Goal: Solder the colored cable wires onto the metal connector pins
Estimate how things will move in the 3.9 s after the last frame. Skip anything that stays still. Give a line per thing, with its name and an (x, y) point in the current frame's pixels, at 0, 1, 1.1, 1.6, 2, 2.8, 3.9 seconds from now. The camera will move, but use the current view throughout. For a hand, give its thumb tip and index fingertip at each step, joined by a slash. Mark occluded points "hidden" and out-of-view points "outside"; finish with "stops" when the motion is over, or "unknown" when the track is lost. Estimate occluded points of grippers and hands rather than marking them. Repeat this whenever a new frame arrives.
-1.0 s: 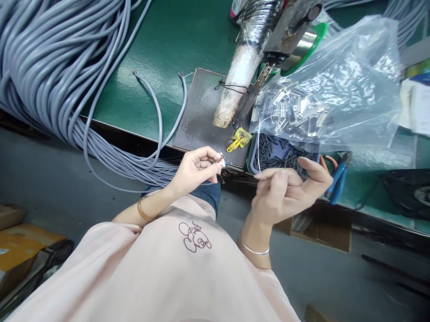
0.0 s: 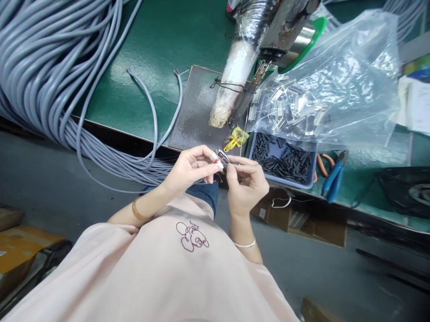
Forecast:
metal multi-pin connector: (223, 157) (225, 141) (225, 141) (224, 144) (224, 143) (225, 144) (225, 163)
gray cable with colored wires: (211, 165) (208, 149) (209, 148) (208, 150) (208, 152) (208, 152) (212, 165)
thin solder wire: (242, 143) (244, 122) (244, 122) (244, 126) (243, 128) (244, 126) (247, 141)
left hand: (226, 168)/(211, 164) (220, 147)/(210, 149) (220, 146)/(210, 149) (220, 148)/(209, 149) (222, 150)/(211, 152) (219, 150)/(212, 154) (226, 166)/(216, 164)
right hand: (228, 164)/(229, 169) (227, 153)/(229, 159) (227, 153)/(229, 158) (225, 156)/(227, 163) (226, 154)/(229, 160) (226, 154)/(228, 160) (227, 162)/(226, 164)

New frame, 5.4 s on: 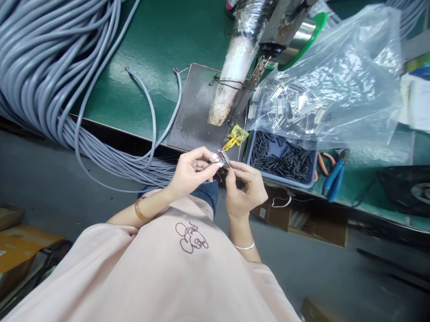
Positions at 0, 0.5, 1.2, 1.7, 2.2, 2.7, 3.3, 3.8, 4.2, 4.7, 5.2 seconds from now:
metal multi-pin connector: (224, 159) (224, 143) (223, 142) (224, 142) (222, 139) (224, 137) (221, 137) (222, 139) (220, 140) (222, 135) (222, 139)
gray cable with colored wires: (210, 165) (207, 151) (206, 151) (209, 152) (207, 148) (207, 147) (206, 148) stops
thin solder wire: (241, 145) (240, 130) (238, 131) (241, 131) (241, 127) (238, 129) (239, 128) (239, 129) (240, 131) (240, 127) (239, 131)
left hand: (224, 168)/(212, 165) (220, 151)/(213, 152) (218, 149)/(211, 150) (221, 151)/(212, 152) (219, 146)/(213, 149) (220, 145)/(213, 148) (219, 144)/(210, 146) (219, 146)/(211, 148) (218, 149)/(213, 151) stops
right hand: (228, 169)/(229, 173) (227, 155)/(230, 161) (225, 154)/(228, 161) (229, 152)/(230, 159) (224, 151)/(227, 158) (224, 150)/(227, 157) (223, 149)/(226, 154) (224, 149)/(227, 156) (225, 149)/(227, 154) (222, 147)/(226, 150) (224, 151)/(227, 155)

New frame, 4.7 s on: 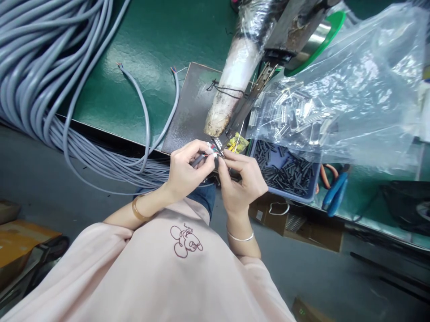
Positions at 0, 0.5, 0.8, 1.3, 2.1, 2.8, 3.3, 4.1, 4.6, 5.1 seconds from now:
metal multi-pin connector: (218, 147) (218, 151) (225, 172) (217, 176) (214, 172) (222, 171) (223, 183) (217, 168) (216, 166) (216, 159)
gray cable with colored wires: (200, 159) (201, 161) (205, 176) (199, 174) (199, 178) (203, 173) (203, 184) (201, 172) (200, 170) (199, 166)
thin solder wire: (240, 134) (238, 138) (240, 144) (243, 154) (242, 147) (285, 180) (253, 116) (253, 116) hidden hidden
left hand: (211, 156)/(210, 159) (212, 159)/(211, 162) (216, 178)/(216, 176) (207, 183)/(208, 172) (213, 182)/(209, 180) (214, 180)/(206, 176) (217, 193)/(209, 187) (214, 177)/(204, 173) (211, 174)/(202, 171) (211, 165)/(204, 166)
right hand: (219, 159)/(222, 164) (220, 163)/(224, 169) (227, 165)/(233, 173) (219, 184)/(221, 192) (221, 175)/(220, 180) (382, 312)/(340, 240) unknown

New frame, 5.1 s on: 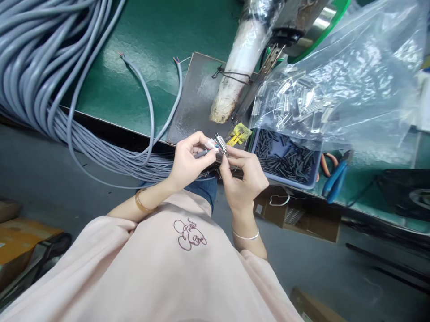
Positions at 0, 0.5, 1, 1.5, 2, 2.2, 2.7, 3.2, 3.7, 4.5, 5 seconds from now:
metal multi-pin connector: (222, 145) (224, 136) (225, 136) (226, 135) (224, 140) (223, 140) (223, 136) (223, 135) (222, 145) (239, 166) (225, 187)
gray cable with colored wires: (205, 153) (206, 145) (206, 144) (208, 143) (205, 149) (205, 149) (204, 144) (204, 146) (206, 154) (212, 165) (205, 179)
left hand: (217, 151)/(210, 153) (219, 144)/(213, 145) (219, 144)/(213, 144) (220, 143)/(215, 144) (218, 148)/(211, 149) (216, 147)/(212, 148) (219, 142)/(213, 144) (216, 143)/(214, 144) (214, 154)/(214, 156) (213, 174)/(214, 170) (208, 184)/(214, 181)
right hand: (223, 157)/(226, 165) (225, 149)/(229, 156) (226, 148)/(229, 156) (225, 146)/(230, 153) (265, 159)/(285, 148) (226, 154)/(228, 157) (225, 148)/(229, 152) (226, 148)/(229, 153) (227, 156)/(230, 160) (235, 172)/(239, 163) (234, 177)/(232, 183)

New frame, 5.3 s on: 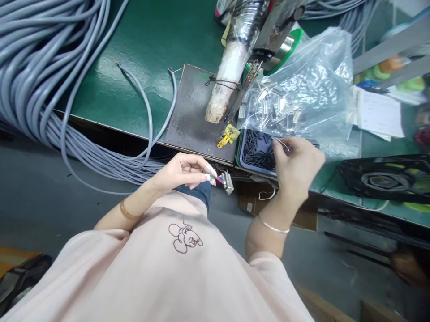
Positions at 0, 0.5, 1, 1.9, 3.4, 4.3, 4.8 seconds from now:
metal multi-pin connector: (228, 182) (221, 168) (221, 174) (226, 181) (221, 150) (219, 134) (218, 133)
gray cable with colored wires: (209, 177) (209, 161) (209, 163) (208, 171) (207, 155) (204, 141) (204, 142)
thin solder wire: hidden hidden (237, 133) hidden (236, 131) (234, 123) (234, 123)
small black heat-shrink sleeve: hidden (267, 147) (237, 156) (216, 169) hidden hidden hidden
left hand: (212, 185)/(209, 179) (220, 163)/(217, 167) (221, 168)/(217, 170) (225, 181)/(216, 169) (219, 154)/(207, 155) (217, 140)/(208, 141) (217, 142)/(208, 141)
right hand: (272, 142)/(272, 147) (266, 148)/(269, 150) (237, 156)/(235, 161) (218, 169)/(220, 175) (225, 160)/(228, 162) (223, 145)/(226, 148) (222, 144)/(225, 151)

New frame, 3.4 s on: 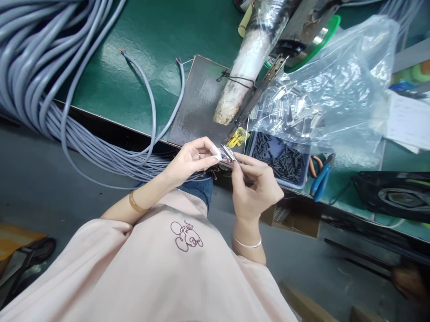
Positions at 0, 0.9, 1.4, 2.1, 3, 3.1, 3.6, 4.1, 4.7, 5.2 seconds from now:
metal multi-pin connector: (228, 154) (227, 136) (226, 135) (227, 136) (227, 141) (226, 143) (227, 137) (227, 138) (227, 149) (229, 161)
gray cable with colored wires: (212, 158) (210, 143) (210, 144) (210, 146) (209, 149) (208, 151) (210, 146) (210, 146) (210, 157) (211, 162)
thin solder wire: (247, 134) (245, 125) (245, 125) (246, 126) (244, 130) (266, 142) (251, 125) (251, 127) (248, 137) (244, 140)
left hand: (225, 159)/(212, 158) (225, 143)/(215, 143) (224, 145)/(214, 143) (223, 146)/(216, 146) (220, 150)/(215, 150) (219, 152)/(214, 152) (222, 144)/(216, 145) (223, 146)/(217, 146) (220, 159)/(221, 160) (214, 166)/(219, 165)
right hand: (231, 165)/(234, 168) (230, 149)/(233, 152) (229, 147)/(232, 155) (228, 148)/(232, 155) (237, 152)/(238, 155) (262, 158)/(260, 155) (229, 149)/(232, 152) (228, 149)/(231, 156) (232, 155)/(235, 161) (247, 160)/(249, 162)

